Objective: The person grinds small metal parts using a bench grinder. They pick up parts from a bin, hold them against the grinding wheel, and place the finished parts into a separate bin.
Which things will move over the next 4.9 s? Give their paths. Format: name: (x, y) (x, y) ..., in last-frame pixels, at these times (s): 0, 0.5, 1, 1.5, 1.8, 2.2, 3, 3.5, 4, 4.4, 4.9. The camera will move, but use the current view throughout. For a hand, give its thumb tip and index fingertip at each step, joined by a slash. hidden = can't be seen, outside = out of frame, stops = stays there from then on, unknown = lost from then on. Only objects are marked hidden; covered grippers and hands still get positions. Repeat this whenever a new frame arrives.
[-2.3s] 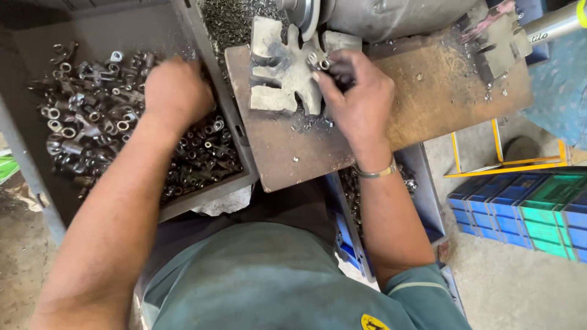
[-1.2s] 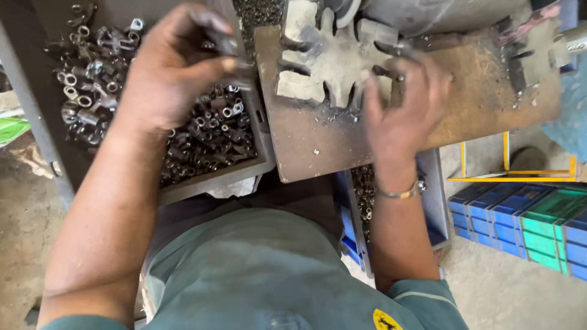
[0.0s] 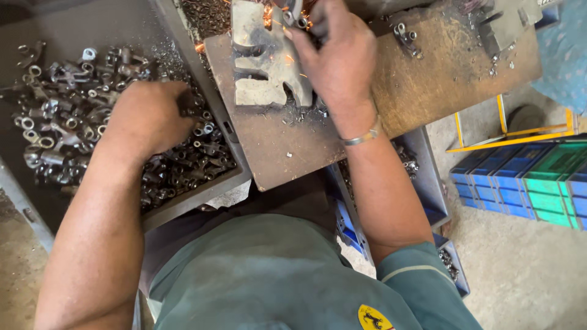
small metal rocker arm: (301, 22) (408, 42) (408, 42) (408, 42) hidden hidden hidden hidden hidden hidden hidden
small metal rocker arm: hidden (253, 119) (307, 29) (291, 25) hidden hidden hidden hidden hidden hidden hidden
small metal rocker arm: hidden hidden hidden hidden (184, 138) (302, 72) hidden hidden hidden hidden hidden
small metal rocker arm: hidden hidden hidden hidden hidden hidden hidden hidden (234, 164) (309, 44) (308, 21)
left hand: (189, 120)/(184, 97) (241, 102)/(237, 102) (212, 141)/(205, 115) (208, 136)/(201, 113) (209, 142)/(197, 126) (180, 129)/(161, 101) (93, 131)/(89, 131) (96, 133)/(89, 115) (211, 163)/(207, 115) (178, 108)/(155, 101) (180, 127)/(160, 111)
right hand: (289, 29)/(318, 15) (249, 132)/(267, 108) (300, 39)/(323, 27) (288, 41)/(312, 22) (304, 90)/(323, 77) (285, 83)/(301, 53) unknown

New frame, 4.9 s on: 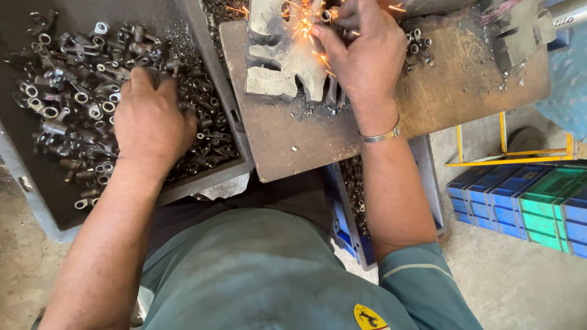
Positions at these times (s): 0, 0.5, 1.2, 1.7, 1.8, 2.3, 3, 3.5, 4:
small metal rocker arm: hidden (204, 130) (327, 21) (318, 29) (372, 47) hidden hidden hidden hidden
small metal rocker arm: hidden hidden hidden hidden hidden (300, 103) (326, 19) hidden hidden
small metal rocker arm: hidden hidden hidden hidden hidden hidden hidden (167, 153) (325, 48)
left hand: (187, 113)/(168, 95) (226, 128)/(218, 117) (86, 122)/(61, 113) (94, 107)/(67, 95) (93, 102)/(66, 85) (234, 142)/(222, 109) (128, 148)/(100, 139) (185, 150)/(177, 123) (112, 126)/(78, 108)
right hand: (316, 28)/(346, 11) (317, 94)/(337, 73) (314, 32)/(344, 25) (312, 34)/(339, 20) (345, 40)/(372, 28) (298, 111)/(311, 87) (315, 26)/(345, 20) (328, 84)/(350, 74) (311, 56)/(332, 39)

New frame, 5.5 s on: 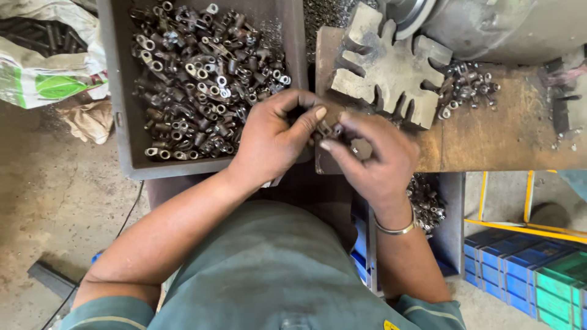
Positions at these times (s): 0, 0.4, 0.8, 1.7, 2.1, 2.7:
small metal rocker arm: (327, 129) (356, 110) (407, 48) hidden hidden hidden
small metal rocker arm: hidden hidden hidden (336, 139) (409, 52) (411, 49)
left hand: (321, 114)/(323, 110) (319, 117)/(318, 99) (165, 64)/(153, 45) (313, 134)/(319, 118) (244, 111)/(246, 109) (255, 122)/(258, 104)
right hand: (323, 144)/(346, 116) (359, 117)/(378, 98) (395, 54)/(423, 51) (332, 146)/(353, 126) (393, 57)/(417, 58) (395, 54)/(426, 55)

